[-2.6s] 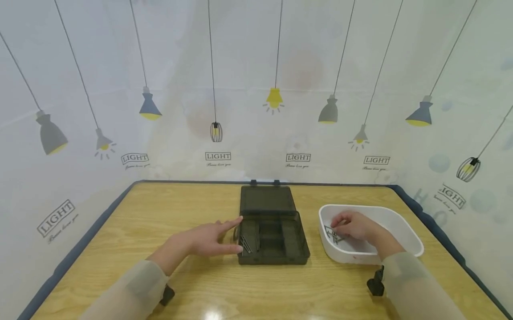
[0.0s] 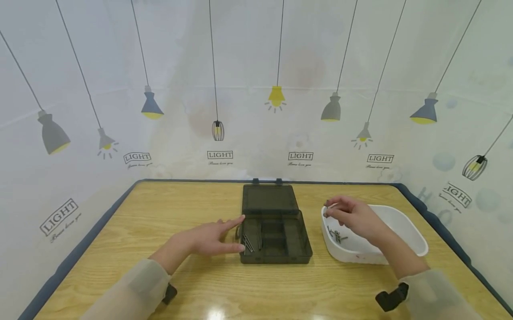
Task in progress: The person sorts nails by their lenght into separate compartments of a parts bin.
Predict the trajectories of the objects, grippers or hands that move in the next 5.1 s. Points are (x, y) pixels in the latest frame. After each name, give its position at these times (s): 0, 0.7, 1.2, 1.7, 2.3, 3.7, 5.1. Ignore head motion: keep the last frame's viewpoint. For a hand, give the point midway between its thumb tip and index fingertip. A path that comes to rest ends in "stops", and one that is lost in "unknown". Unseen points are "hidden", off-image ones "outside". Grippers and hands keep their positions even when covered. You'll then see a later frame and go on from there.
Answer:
long metal nail: (326, 209) (286, 216) (263, 230) (261, 236) (261, 243) stops
long metal nail: (331, 234) (331, 234) (331, 234) (331, 234) (331, 234) (333, 232) (333, 218)
right hand: (323, 206) (287, 213) (265, 222) (261, 225) (267, 223) (326, 229) (334, 219)

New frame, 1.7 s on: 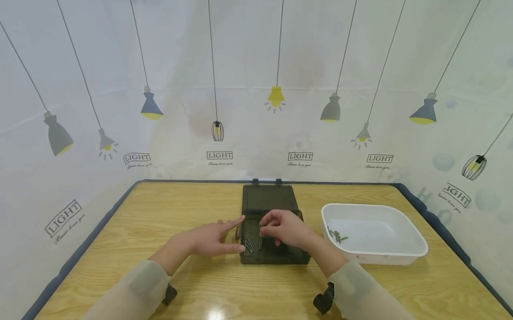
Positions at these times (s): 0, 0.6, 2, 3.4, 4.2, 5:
long metal nail: (331, 233) (331, 233) (332, 232) (333, 218) (313, 211) (277, 223)
right hand: (261, 225) (267, 223) (326, 229) (334, 219) (310, 210) (277, 220)

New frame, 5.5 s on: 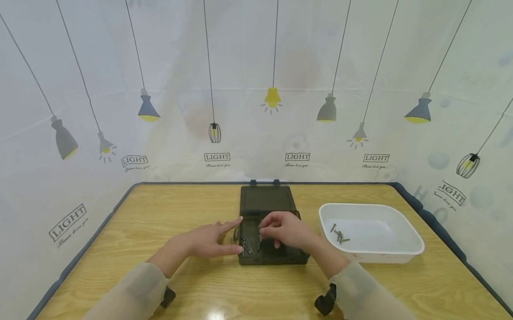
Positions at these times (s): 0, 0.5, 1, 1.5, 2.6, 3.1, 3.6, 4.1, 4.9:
short metal nail: (345, 240) (345, 240) (345, 240) (345, 240) (341, 233) (340, 231) (340, 228) (341, 223) (324, 218)
right hand: (261, 226) (259, 227) (264, 227) (316, 211) (337, 230) (336, 227) (336, 225) (339, 221) (320, 213)

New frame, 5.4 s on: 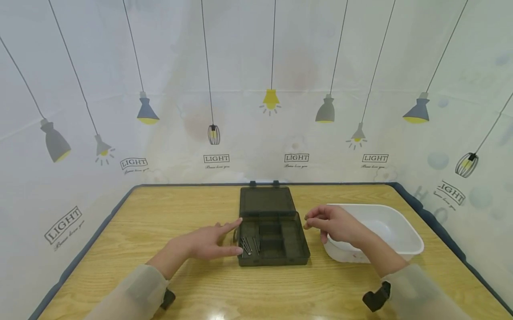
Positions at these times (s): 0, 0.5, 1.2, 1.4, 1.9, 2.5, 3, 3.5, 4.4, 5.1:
short metal nail: (305, 223) (296, 228) hidden hidden hidden hidden hidden hidden hidden hidden
short metal nail: (339, 230) (339, 230) (339, 230) (339, 230) (339, 230) (339, 230) (339, 230) (340, 230) (330, 216) (305, 221)
right hand: (306, 218) (296, 222) (297, 221) (305, 215) (329, 216) (337, 226) (338, 229) (338, 228) (327, 215) (305, 215)

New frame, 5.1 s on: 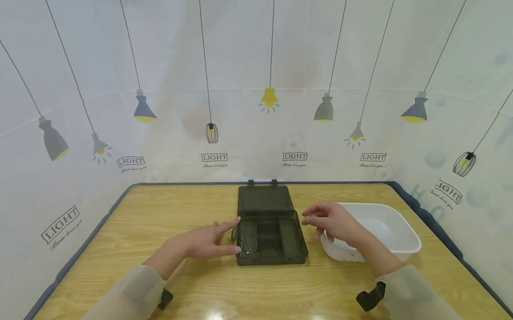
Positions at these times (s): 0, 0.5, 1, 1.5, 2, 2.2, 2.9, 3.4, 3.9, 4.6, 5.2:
short metal nail: (303, 220) (293, 225) hidden hidden hidden hidden hidden hidden hidden hidden hidden
right hand: (303, 214) (294, 220) (291, 223) (306, 214) (327, 214) (331, 218) (331, 224) (331, 224) (332, 226) (333, 224) (323, 216)

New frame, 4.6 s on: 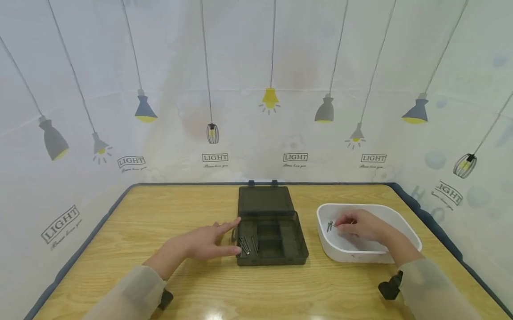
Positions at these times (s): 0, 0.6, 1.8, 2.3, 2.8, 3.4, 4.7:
short metal nail: (335, 226) (326, 222) (296, 226) (283, 237) stops
right hand: (333, 225) (324, 217) (298, 219) (301, 217) (317, 213) (329, 220) (333, 228)

